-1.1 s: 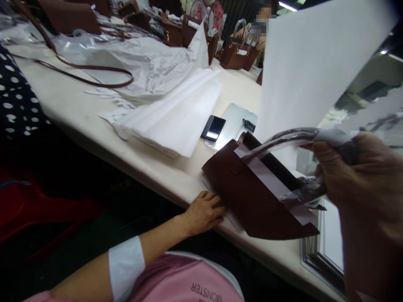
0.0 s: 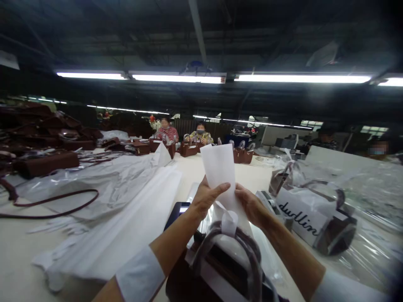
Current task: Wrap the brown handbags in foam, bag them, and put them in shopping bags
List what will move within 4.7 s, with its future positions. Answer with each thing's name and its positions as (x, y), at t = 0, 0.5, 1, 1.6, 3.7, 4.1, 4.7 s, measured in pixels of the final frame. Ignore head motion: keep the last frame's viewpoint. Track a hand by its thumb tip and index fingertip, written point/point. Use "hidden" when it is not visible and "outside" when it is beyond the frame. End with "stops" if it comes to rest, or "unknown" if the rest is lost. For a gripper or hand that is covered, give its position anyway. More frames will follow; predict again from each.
brown leather handbag: (220, 273) (220, 273) outside outside (220, 292) (216, 288) (203, 285)
white foam sheet: (220, 176) (239, 179) (247, 234) (232, 241) (239, 201) (224, 209) (231, 216)
left hand: (230, 184)/(224, 176) (240, 191)/(241, 188) (229, 275)/(230, 253) (233, 254)/(227, 251) outside outside (253, 204)/(252, 187)
right hand: (234, 193)/(227, 190) (249, 188)/(242, 172) (259, 227)/(253, 229) (246, 229)/(234, 223) (234, 226)/(235, 227) (255, 236)/(252, 233) outside

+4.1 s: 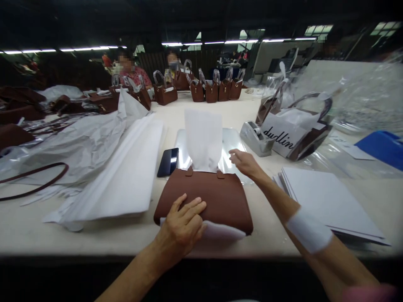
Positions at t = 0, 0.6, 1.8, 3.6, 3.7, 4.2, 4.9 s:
white foam sheet: (204, 143) (212, 148) (200, 191) hidden hidden hidden (201, 198)
left hand: (203, 221)/(203, 224) (232, 127)/(231, 108) (229, 227)/(237, 227) unknown
right hand: (234, 158)/(233, 156) (230, 229)/(229, 209) (236, 217)/(232, 206) (276, 130)/(276, 132) (273, 127)/(272, 130) unknown

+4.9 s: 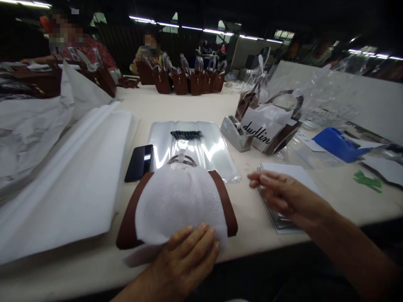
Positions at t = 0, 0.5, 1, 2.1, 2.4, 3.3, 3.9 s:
brown leather handbag: (178, 210) (177, 212) (179, 211) (181, 216) (181, 230) (178, 234) (171, 232)
white foam sheet: (181, 206) (179, 205) (180, 206) (181, 210) (175, 218) (177, 219) (168, 227)
piece of clear tape: (247, 179) (222, 246) (222, 255) hidden hidden hidden hidden
right hand: (256, 174)/(249, 175) (230, 250)/(220, 246) (225, 254)/(233, 251) (203, 271)/(197, 223) (145, 274)/(154, 213) (154, 248)/(126, 235) (146, 277)/(113, 273)

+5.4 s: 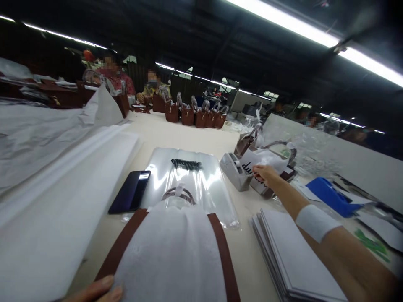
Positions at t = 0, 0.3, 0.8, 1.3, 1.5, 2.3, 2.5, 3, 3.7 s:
white foam sheet: hidden hidden hidden hidden (158, 301) outside outside outside outside
piece of clear tape: hidden hidden hidden hidden (229, 202) outside outside outside outside

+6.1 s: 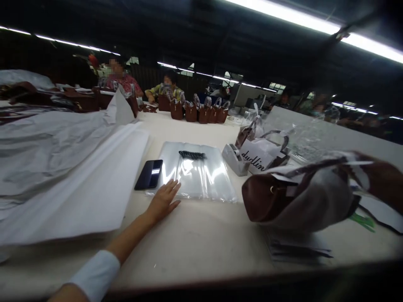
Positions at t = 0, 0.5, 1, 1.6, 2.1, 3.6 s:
dark smartphone: (149, 174) (149, 174) (149, 174) (150, 173) (150, 174) (152, 166)
left hand: (179, 201)/(182, 186) (182, 193)/(181, 194) (181, 193)/(180, 195) (156, 177)/(152, 166) (151, 187)/(147, 184) (143, 166)/(145, 168)

